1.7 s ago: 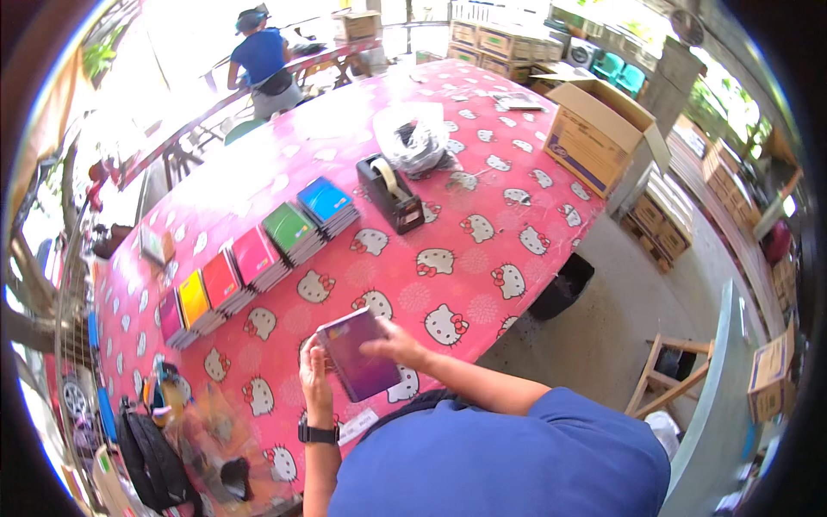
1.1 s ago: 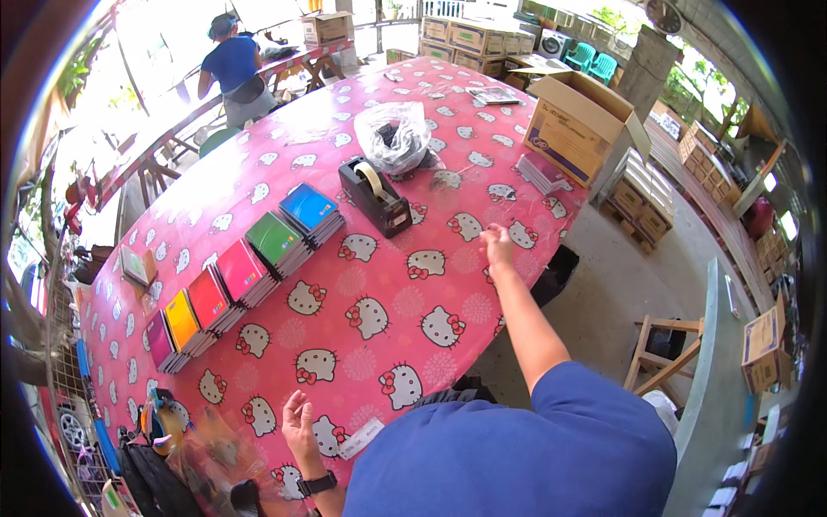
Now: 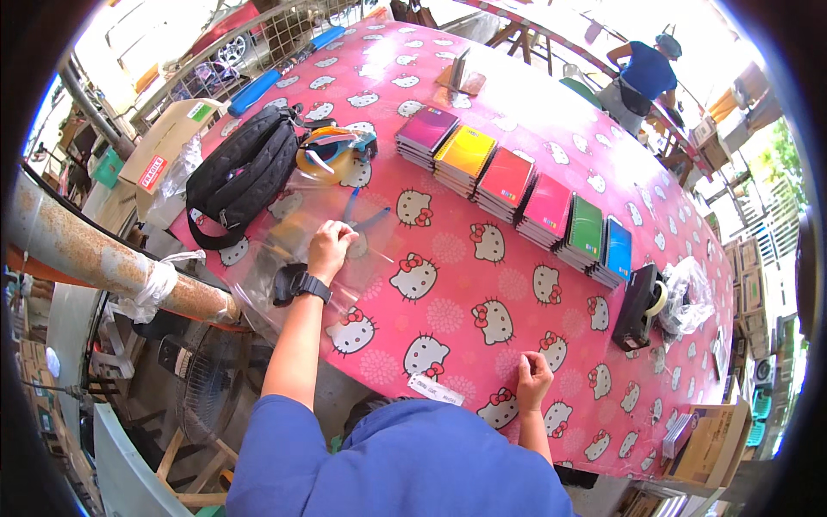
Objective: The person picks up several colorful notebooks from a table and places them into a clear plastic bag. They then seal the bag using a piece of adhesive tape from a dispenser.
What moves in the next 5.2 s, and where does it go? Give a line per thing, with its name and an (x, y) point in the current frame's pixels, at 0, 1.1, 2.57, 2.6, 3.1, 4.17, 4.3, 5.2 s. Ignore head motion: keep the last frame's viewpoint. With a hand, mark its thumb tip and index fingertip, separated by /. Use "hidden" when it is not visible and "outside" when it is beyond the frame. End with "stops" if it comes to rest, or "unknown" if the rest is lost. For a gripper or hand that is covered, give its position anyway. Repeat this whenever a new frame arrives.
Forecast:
clear plastic wrapping sheet: (323, 258) (331, 295) (503, 310) (506, 312) (485, 314) (482, 300) stops
curved black paperweight: (287, 284) (249, 284) (306, 294) stops
purple spiral notebook: (426, 128) (426, 128) (426, 128) (426, 128) (426, 128) (426, 128) (426, 128) (415, 113)
left hand: (357, 237)/(350, 236) (210, 255)/(224, 252) (461, 300)/(456, 268) (471, 303)/(463, 270) (423, 278)/(413, 238) (477, 333)/(478, 294) unknown
right hand: (524, 357)/(523, 357) (345, 298)/(346, 292) (464, 341)/(467, 334) (451, 347)/(455, 338) (485, 345)/(501, 319) (524, 325)/(542, 308) (518, 260)/(529, 241) (425, 111)/(421, 105)

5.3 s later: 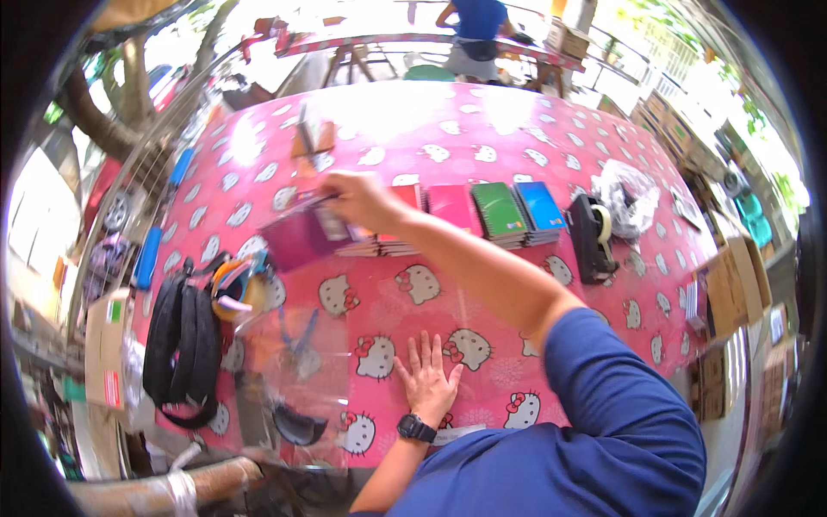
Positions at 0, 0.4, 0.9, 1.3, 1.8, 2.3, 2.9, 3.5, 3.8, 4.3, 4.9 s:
purple spiral notebook: (308, 233) (485, 351) (478, 356) (474, 355) (472, 355) (474, 383) (470, 380) (462, 384) hidden hidden hidden
yellow spiral notebook: (359, 204) (359, 204) (367, 200) (362, 198) (505, 339) (476, 341) (472, 338) (466, 325) (466, 325) (453, 315) hidden
red spiral notebook: (404, 198) (404, 198) (404, 198) (404, 198) (404, 198) (412, 209) (518, 281) (488, 347) (489, 350) (497, 361) (497, 349)
pink spiral notebook: (454, 208) (454, 208) (454, 208) (454, 208) (454, 208) (454, 208) (454, 208) (454, 208) (468, 218) (476, 343) (467, 330)
left hand: (457, 369)/(434, 337) (476, 350)/(472, 336) (470, 352)/(462, 338) (465, 350)/(459, 337) (462, 337)/(461, 334) (471, 356)/(456, 341) (463, 341)/(456, 334) (472, 348)/(455, 339) (470, 351)/(457, 340) (464, 345)/(456, 338) (458, 338)/(451, 335)
right hand: (329, 205)/(319, 193) (472, 321)/(459, 316) (349, 240)/(334, 225) (340, 230)/(329, 220) (507, 303)/(498, 304) (410, 238)/(409, 227) (538, 278)/(540, 251) (475, 241)/(479, 221) (481, 221)/(480, 221) (486, 306)/(496, 291) (506, 219)/(526, 210)

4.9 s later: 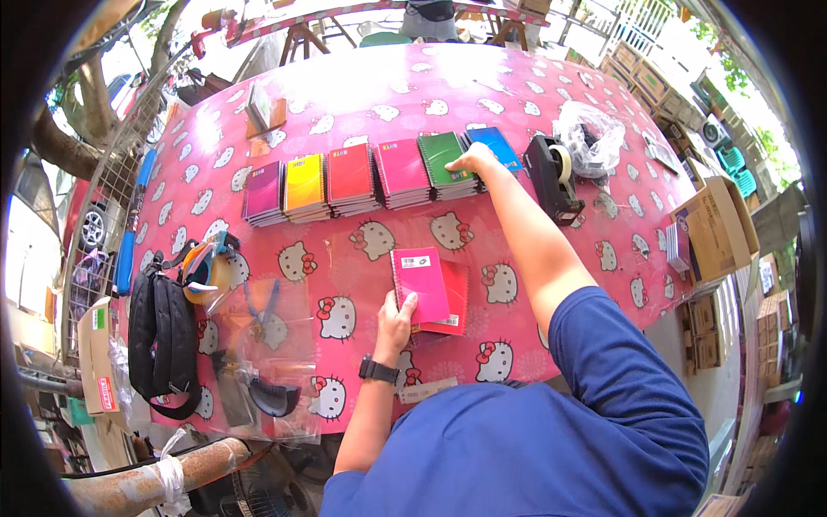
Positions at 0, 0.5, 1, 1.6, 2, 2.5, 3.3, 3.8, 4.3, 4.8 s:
red spiral notebook: (455, 300) (450, 318) (453, 274) hidden hidden hidden hidden hidden hidden hidden
pink spiral notebook: (420, 284) (382, 271) (386, 267) hidden hidden hidden hidden hidden hidden hidden
green spiral notebook: (445, 159) (417, 283) (427, 285) (408, 309) hidden hidden hidden hidden hidden hidden
blue spiral notebook: (496, 146) (496, 146) (494, 145) (452, 301) (437, 319) (431, 323) (415, 261) (424, 283) stops
left hand: (412, 294)/(408, 292) (408, 289)/(397, 290) (417, 290)/(402, 289) (431, 314)/(402, 277) (432, 318)/(396, 271) (426, 328)/(394, 289) (410, 251)/(374, 254) (409, 273)/(369, 273) (412, 311)/(382, 299) (435, 280)/(368, 262)
right hand: (451, 169)/(473, 158) (423, 301)/(425, 275) (507, 158)/(522, 155) (458, 300)/(462, 241) (436, 320)/(427, 267) (429, 327)/(423, 278) (416, 259)/(426, 258) (439, 264)/(445, 257) (485, 266)/(488, 264) (442, 320)/(436, 313)

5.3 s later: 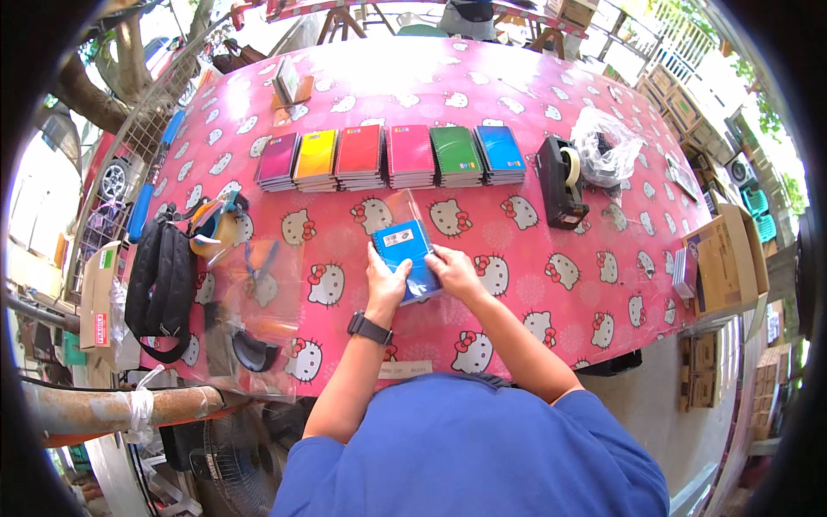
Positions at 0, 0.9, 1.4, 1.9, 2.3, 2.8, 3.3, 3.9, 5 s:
left hand: (406, 260)/(368, 240) (390, 252)/(378, 242) (391, 257)/(379, 248) (365, 295)/(346, 278) (424, 292)/(428, 270) (397, 278)/(389, 243) (406, 278)/(400, 239) (416, 281)/(407, 237) (424, 279)/(414, 234)
right hand: (425, 258)/(427, 249) (415, 256)/(415, 231) (409, 263)/(408, 235) (408, 263)/(402, 231) (391, 248)/(408, 244) (439, 290)/(412, 264) unknown

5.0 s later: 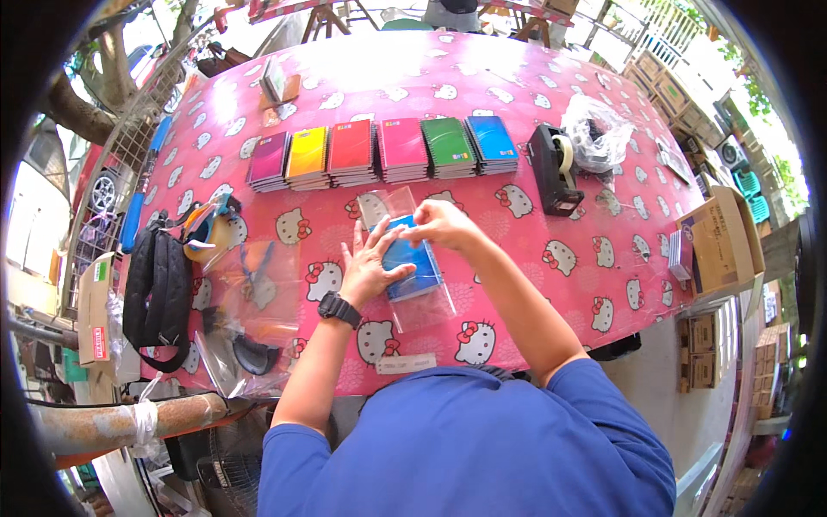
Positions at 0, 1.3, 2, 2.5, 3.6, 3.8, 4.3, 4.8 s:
blue spiral notebook: (407, 258) (417, 250) (418, 256) (415, 256) (417, 255) (426, 252) (421, 251) (421, 258)
piece of clear adhesive tape: hidden hidden hidden hidden hidden (575, 183) (568, 192) (409, 249)
left hand: (414, 273)/(400, 229) (429, 297)/(386, 241) (419, 300)/(421, 283) (385, 315)/(402, 277) (393, 317)/(418, 279) stops
right hand: (404, 236)/(414, 226) (425, 300)/(444, 231) (473, 290)/(447, 272) (476, 292)/(432, 284) (499, 194)/(493, 191) (577, 180)/(584, 184) (569, 193)/(569, 200) (417, 246)/(430, 247)

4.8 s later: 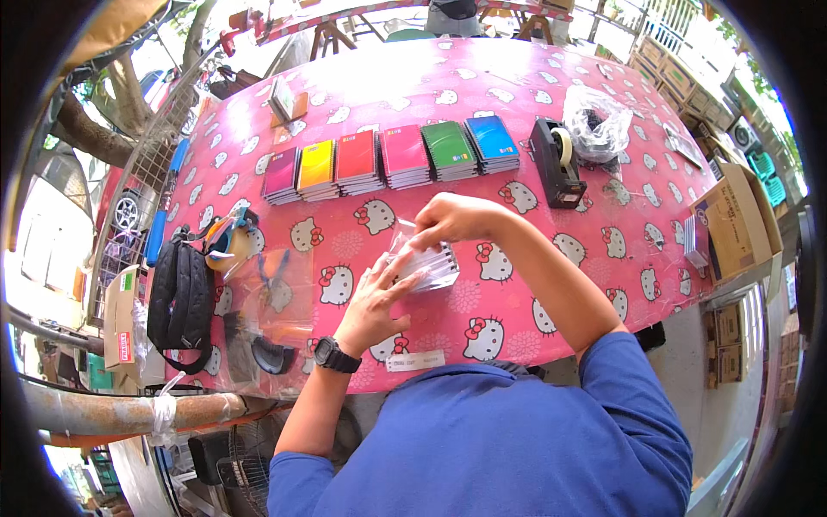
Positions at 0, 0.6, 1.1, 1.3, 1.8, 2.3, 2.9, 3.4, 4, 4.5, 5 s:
clear plastic wrapping sheet: (421, 258) (423, 256) (422, 264) (423, 266) (422, 276) (419, 277) (420, 277) (422, 276) (426, 275) (465, 247) (444, 270)
purple spiral notebook: hidden hidden hidden hidden hidden hidden hidden hidden hidden (467, 274) (445, 308)
blue spiral notebook: (423, 256) (423, 254) (418, 253) (421, 255) (427, 269) (424, 265) (426, 266) (426, 265) (431, 263) (451, 230) (442, 268)
piece of clear adhesive tape: hidden hidden hidden hidden hidden hidden (578, 182) (442, 248) (442, 266) hidden hidden
left hand: (404, 317)/(424, 274) (418, 294)/(404, 261) (432, 296)/(406, 243) (428, 291)/(420, 263) (412, 264)/(390, 230) (443, 320)/(422, 276) (448, 322)/(427, 274) (447, 326)/(432, 275) (440, 323)/(413, 261) (449, 295)/(394, 213) (429, 277)/(383, 214)
right hand: (416, 245)/(431, 245) (449, 288)/(444, 272) (426, 261)/(426, 252) (436, 281)/(430, 254) (415, 270)/(424, 255) (471, 213)/(473, 208) (580, 187)/(580, 192) (446, 235)/(450, 236) (445, 273)/(459, 269) (479, 304)/(473, 273) (466, 277)/(462, 235)

